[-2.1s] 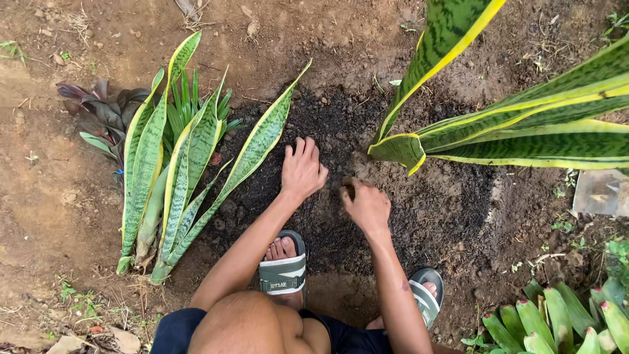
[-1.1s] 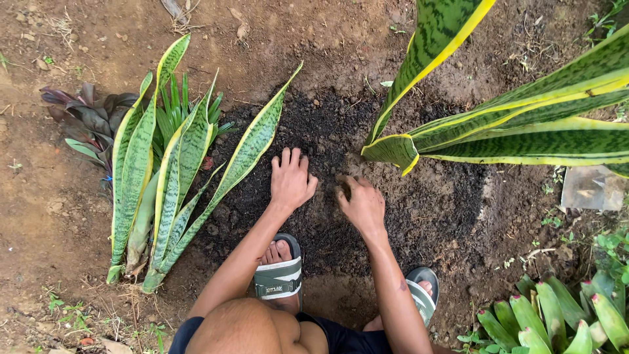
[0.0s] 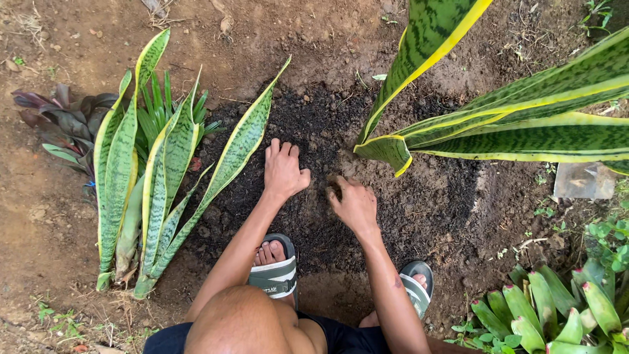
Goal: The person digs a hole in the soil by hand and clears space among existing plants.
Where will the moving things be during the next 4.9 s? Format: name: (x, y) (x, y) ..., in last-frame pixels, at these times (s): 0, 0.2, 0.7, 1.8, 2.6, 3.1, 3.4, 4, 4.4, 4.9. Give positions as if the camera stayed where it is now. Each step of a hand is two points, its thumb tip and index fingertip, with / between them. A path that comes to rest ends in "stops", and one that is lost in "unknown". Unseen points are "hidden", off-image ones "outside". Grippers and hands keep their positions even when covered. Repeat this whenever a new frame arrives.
loose dark soil: (311, 171) (313, 172) (311, 171) (299, 168) (287, 168) (293, 167) (295, 168) (293, 166) (293, 168) (286, 167)
left hand: (300, 174)/(294, 153) (306, 172)/(297, 155) (303, 173)/(295, 159) (296, 194)/(292, 172) (276, 166)/(284, 147) (290, 168)/(291, 160) (292, 171)/(289, 166) (289, 179)/(289, 169) (286, 178)/(292, 161) (271, 170)/(284, 150)
right hand: (329, 194)/(333, 181) (331, 190)/(336, 177) (329, 190)/(333, 176) (309, 170)/(291, 154) (300, 168)/(287, 159) (298, 171)/(294, 170) (303, 180)/(296, 173) (306, 172)/(298, 136) (308, 170)/(296, 134) (300, 162)/(290, 144)

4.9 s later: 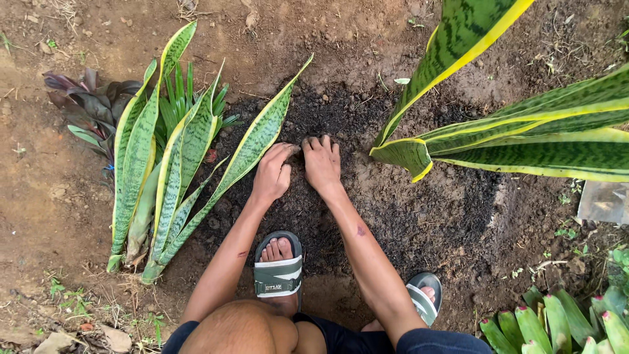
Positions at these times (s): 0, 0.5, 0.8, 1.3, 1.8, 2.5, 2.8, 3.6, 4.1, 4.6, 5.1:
loose dark soil: (300, 165) (304, 165) (312, 167) (315, 170) (308, 169) (305, 167) (320, 167) (319, 166) (317, 167) (308, 167) (306, 168)
left hand: (284, 167)/(299, 148) (293, 160)/(309, 145) (309, 169)/(312, 154) (308, 177)/(308, 169) (305, 179)/(304, 175) (292, 168)/(304, 154) (314, 172)/(317, 148) (322, 172)/(306, 161) (317, 178)/(305, 167) (307, 190)/(303, 171) (305, 189)/(303, 170)
right hand: (313, 162)/(305, 143) (312, 169)/(305, 162) (319, 187)/(311, 172) (333, 175)/(315, 147) (316, 158)/(308, 146) (321, 172)/(310, 165) (331, 189)/(320, 174) (332, 191)/(321, 178) (327, 171)/(319, 150) (308, 165)/(306, 146) (306, 165)/(305, 144)

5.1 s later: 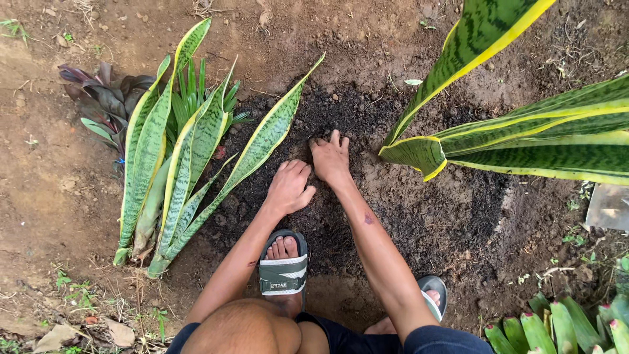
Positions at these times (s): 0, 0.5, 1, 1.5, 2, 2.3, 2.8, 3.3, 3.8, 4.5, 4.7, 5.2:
loose dark soil: (313, 167) (310, 167) (319, 166) (322, 167) (313, 161) (313, 160) (309, 162) (317, 161) (325, 163) (328, 167) stops
left hand: (312, 188)/(310, 169) (297, 175)/(307, 158) (318, 173)/(317, 159) (319, 178)/(312, 170) (317, 185)/(311, 175) (310, 180)/(311, 175) (296, 166)/(306, 154) (301, 167)/(315, 154) (317, 164)/(316, 138) (324, 163)/(322, 136) (326, 163)/(322, 140) (328, 167)/(325, 151)
right hand: (313, 165)/(313, 144) (319, 167)/(314, 159) (323, 175)/(318, 161) (330, 175)/(324, 160) (315, 160)/(312, 145) (317, 158)/(313, 153) (320, 159)/(313, 158) (333, 175)/(319, 164) (341, 191)/(330, 173) (342, 193)/(334, 179) stops

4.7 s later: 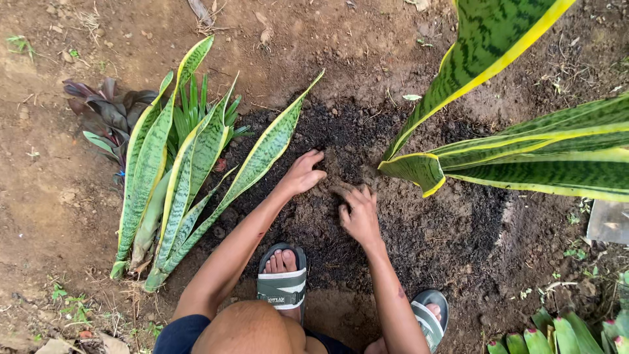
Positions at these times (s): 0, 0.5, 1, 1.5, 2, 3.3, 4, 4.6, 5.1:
loose dark soil: (328, 181) (331, 182) (320, 184) (303, 186) (299, 188) (334, 197) (329, 190) (332, 193) (326, 197)
left hand: (325, 177)/(322, 154) (328, 180)/(325, 164) (318, 213)/(319, 195) (281, 207)/(292, 181) (273, 207)/(286, 182) (328, 206)/(329, 186) (328, 179)/(320, 163) (327, 179)/(321, 177) (315, 179)/(320, 180)
right hand: (343, 205)/(336, 193) (345, 207)/(336, 192) (327, 171)/(314, 155) (310, 174)/(310, 160) (306, 174)/(312, 178) (343, 204)/(342, 188) (333, 213)/(334, 194) (338, 224)/(338, 198) (308, 268)/(297, 243)

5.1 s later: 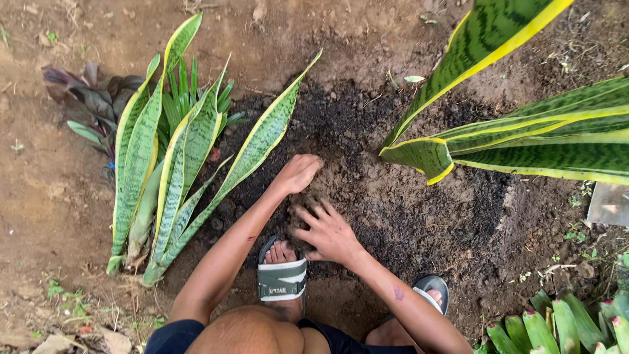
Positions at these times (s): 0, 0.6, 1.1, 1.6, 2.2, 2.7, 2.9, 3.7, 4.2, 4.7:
loose dark soil: (324, 184) (329, 190) (310, 181) (304, 177) (316, 180) (323, 180) (329, 179) (332, 180) (332, 182) (320, 182)
left hand: (313, 166)/(317, 167) (331, 200)/(323, 175) (299, 192)/(306, 167) (298, 174)/(306, 160) (310, 170)/(317, 160) (326, 156)/(319, 146) (323, 152)/(319, 138) (332, 155)/(328, 160) (337, 168)/(326, 177) (330, 212)/(320, 193)
right hand: (308, 256)/(295, 232) (341, 251)/(332, 238) (306, 165)/(306, 146) (302, 184)/(309, 185) (313, 195)/(314, 182) (335, 201)/(328, 185) (353, 195)/(346, 178) (361, 202)/(348, 183) (363, 199)/(352, 182) (334, 173)/(324, 153)

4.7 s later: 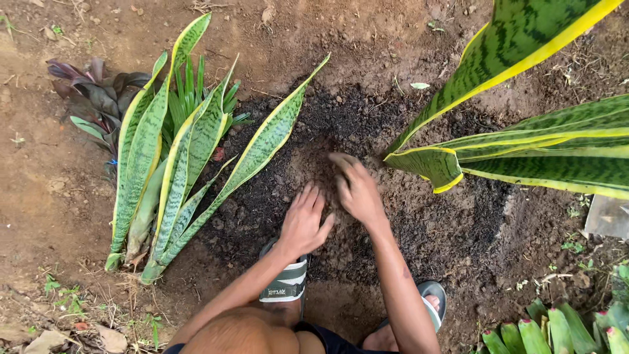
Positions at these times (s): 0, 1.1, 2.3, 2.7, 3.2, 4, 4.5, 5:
loose dark soil: (324, 185) (307, 183) (339, 190) (340, 187) (338, 189) (329, 185) (316, 186) (312, 187)
left hand: (333, 215)/(324, 196) (317, 217)/(316, 201) (333, 185)/(332, 171) (332, 176)/(328, 149) (329, 174)/(327, 155) (324, 208)/(319, 198) (315, 211)/(314, 203) (301, 204)/(304, 197)
right hand: (339, 176)/(330, 156) (311, 175)/(300, 159) (343, 211)/(359, 190) (342, 213)/(357, 192) (353, 215)/(362, 198) (338, 184)/(333, 169) (315, 170)/(311, 146) (316, 175)/(311, 164)

